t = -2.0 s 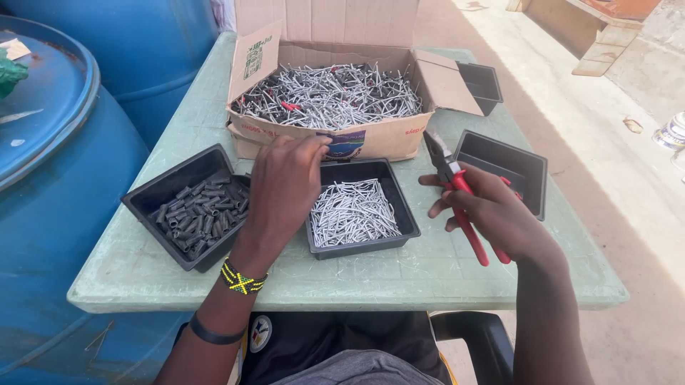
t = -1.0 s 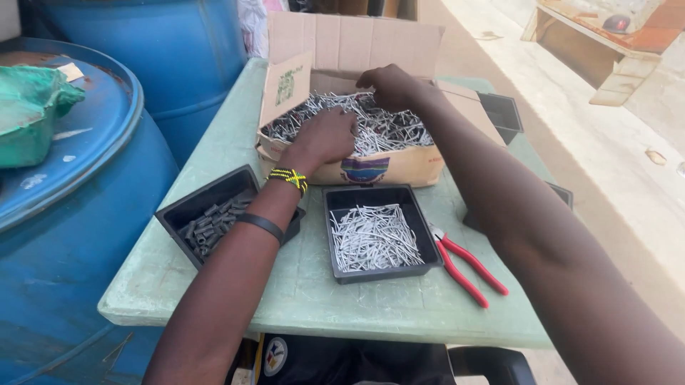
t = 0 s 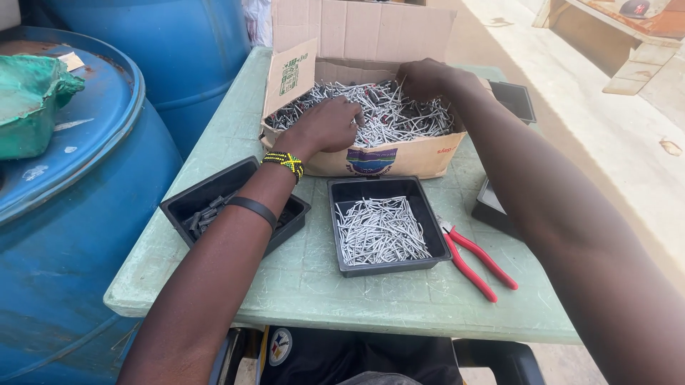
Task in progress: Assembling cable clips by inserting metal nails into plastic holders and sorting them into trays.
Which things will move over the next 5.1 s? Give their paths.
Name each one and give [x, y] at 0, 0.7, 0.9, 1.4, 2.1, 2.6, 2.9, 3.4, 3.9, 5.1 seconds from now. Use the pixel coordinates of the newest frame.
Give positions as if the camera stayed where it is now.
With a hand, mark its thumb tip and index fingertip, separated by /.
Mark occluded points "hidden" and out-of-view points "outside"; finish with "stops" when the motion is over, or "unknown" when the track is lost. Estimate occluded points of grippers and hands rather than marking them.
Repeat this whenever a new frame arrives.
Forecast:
left hand: [351, 124]/[358, 127] [352, 126]/[361, 129] [349, 125]/[362, 128] [344, 127]/[362, 129] [347, 125]/[363, 127] [351, 126]/[366, 128] [353, 123]/[366, 125] [371, 77]/[355, 75] [319, 92]/[318, 89] [352, 84]/[365, 88]
right hand: [411, 86]/[397, 83] [423, 80]/[409, 84] [414, 80]/[382, 84] [409, 89]/[381, 73] [409, 87]/[378, 89] [398, 82]/[391, 75] [408, 74]/[396, 76] [377, 70]/[363, 76] [332, 93]/[321, 93] [380, 80]/[372, 84]

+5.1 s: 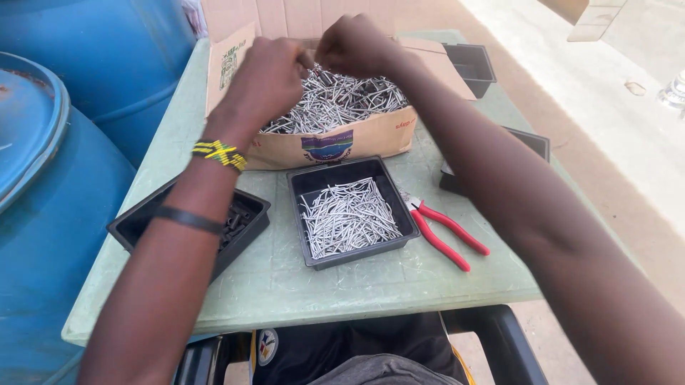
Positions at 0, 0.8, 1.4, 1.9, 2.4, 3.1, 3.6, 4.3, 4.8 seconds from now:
black plastic sleeve: hidden hidden hidden hidden hidden [339, 36] [343, 50] [317, 149] [308, 140]
left hand: [295, 68]/[311, 70] [276, 104]/[298, 108] [271, 107]/[292, 112] [290, 84]/[297, 74] [302, 70]/[314, 73] [319, 75]/[311, 72] [288, 67]/[297, 55] [321, 156]/[317, 162] [309, 155]/[310, 157]
right hand: [328, 59]/[321, 64] [330, 63]/[325, 75] [326, 82]/[340, 75] [329, 83]/[326, 80] unknown

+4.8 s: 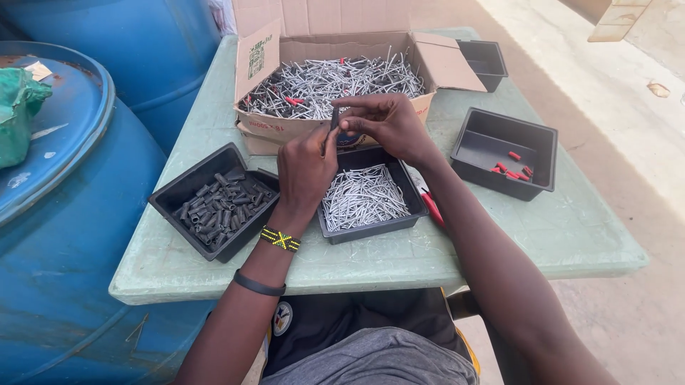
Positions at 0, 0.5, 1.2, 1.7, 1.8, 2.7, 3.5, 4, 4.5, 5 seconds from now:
black plastic sleeve: [335, 118] [333, 117] [344, 128] [304, 134] [265, 142] hidden hidden hidden hidden hidden
left hand: [335, 132]/[335, 134] [335, 127]/[329, 107] [342, 133]/[345, 133] [306, 143]/[305, 142] [271, 150]/[268, 149] [350, 105]/[350, 105] [359, 109]/[357, 112] [357, 104]/[357, 119] [351, 101]/[346, 122] [356, 110]/[354, 125]
right hand: [339, 125]/[334, 102] [342, 115]/[340, 108] [346, 123]/[340, 119] [355, 115]/[344, 100] [358, 112]/[345, 96] [362, 102]/[366, 85] [354, 116]/[354, 85] [352, 117]/[351, 93] [350, 114]/[347, 89] [351, 120]/[349, 102]

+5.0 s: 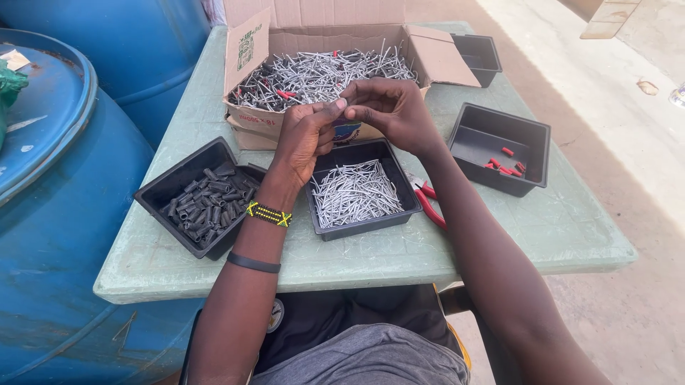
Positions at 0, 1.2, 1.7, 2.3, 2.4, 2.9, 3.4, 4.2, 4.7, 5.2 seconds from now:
black plastic sleeve: [346, 106] [340, 207] [341, 216] [345, 121] [349, 99] hidden hidden hidden hidden hidden
left hand: [347, 103]/[346, 119] [340, 110]/[340, 126] [314, 92]/[327, 97] [320, 87]/[333, 95] [329, 90]/[335, 97] [336, 104]/[341, 98] [336, 112]/[337, 106] [343, 115]/[347, 112] [350, 109]/[349, 114] [341, 109]/[346, 112]
right hand: [342, 113]/[340, 95] [351, 112]/[345, 106] [338, 215]/[328, 205] [343, 136]/[336, 117] [347, 112]/[345, 91] [342, 99]/[338, 86] [339, 105]/[335, 92] [352, 111]/[345, 86] [348, 104]/[345, 93] [350, 110]/[347, 88]

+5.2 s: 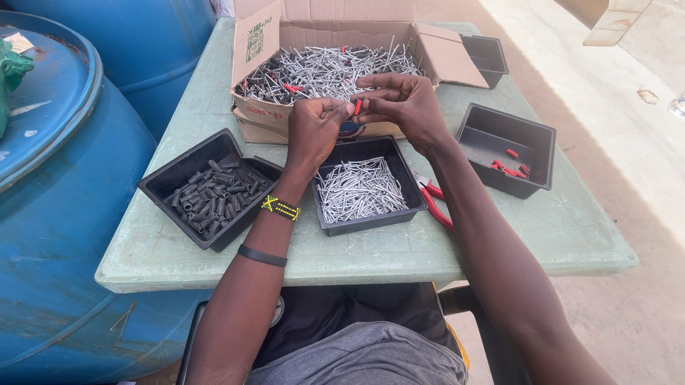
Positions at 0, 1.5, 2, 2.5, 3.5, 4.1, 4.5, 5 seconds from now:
black plastic sleeve: [352, 108] [353, 104] [358, 104] [354, 101] [355, 95] [342, 99] hidden hidden
small red plastic insert: [358, 107] hidden [352, 101] [355, 96] [361, 85] [372, 76] [372, 77] [361, 88]
left hand: [350, 104]/[355, 107] [352, 98]/[355, 106] [352, 98]/[352, 104] [348, 94]/[355, 103] [352, 87]/[362, 106] [340, 90]/[342, 105] [341, 94]/[340, 99] [259, 133]/[251, 116]
right hand: [360, 105]/[357, 82] [348, 116]/[349, 89] [357, 107]/[350, 90] [351, 109]/[348, 89] [356, 98]/[356, 81] [369, 85]/[369, 71] [366, 90]/[367, 75] [360, 98]/[360, 84]

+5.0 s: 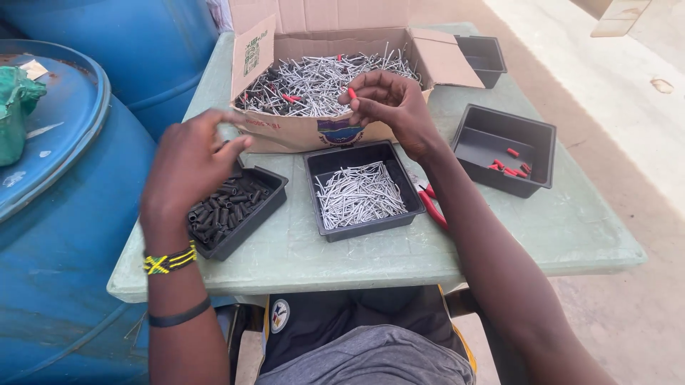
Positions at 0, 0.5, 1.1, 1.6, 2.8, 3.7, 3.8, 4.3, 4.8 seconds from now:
small red plastic insert: [352, 94] [476, 93] hidden hidden hidden hidden hidden hidden hidden
small red plastic insert: hidden hidden hidden [349, 91] [345, 104] [341, 101] [341, 101] [340, 188] [340, 188]
left hand: [255, 142]/[247, 126] [337, 94]/[357, 79] [345, 98]/[343, 50] [336, 94]/[340, 70] [340, 113]/[339, 97] [340, 102]/[330, 92] [339, 104]/[329, 92] [333, 109]/[326, 99] [331, 100]/[322, 87]
right hand: [351, 103]/[351, 90] [471, 103]/[470, 94] [350, 98]/[345, 90] [352, 102]/[350, 92] [342, 108]/[342, 88] [344, 108]/[334, 89] [344, 107]/[334, 89] [345, 112]/[335, 93] [342, 106]/[338, 87]

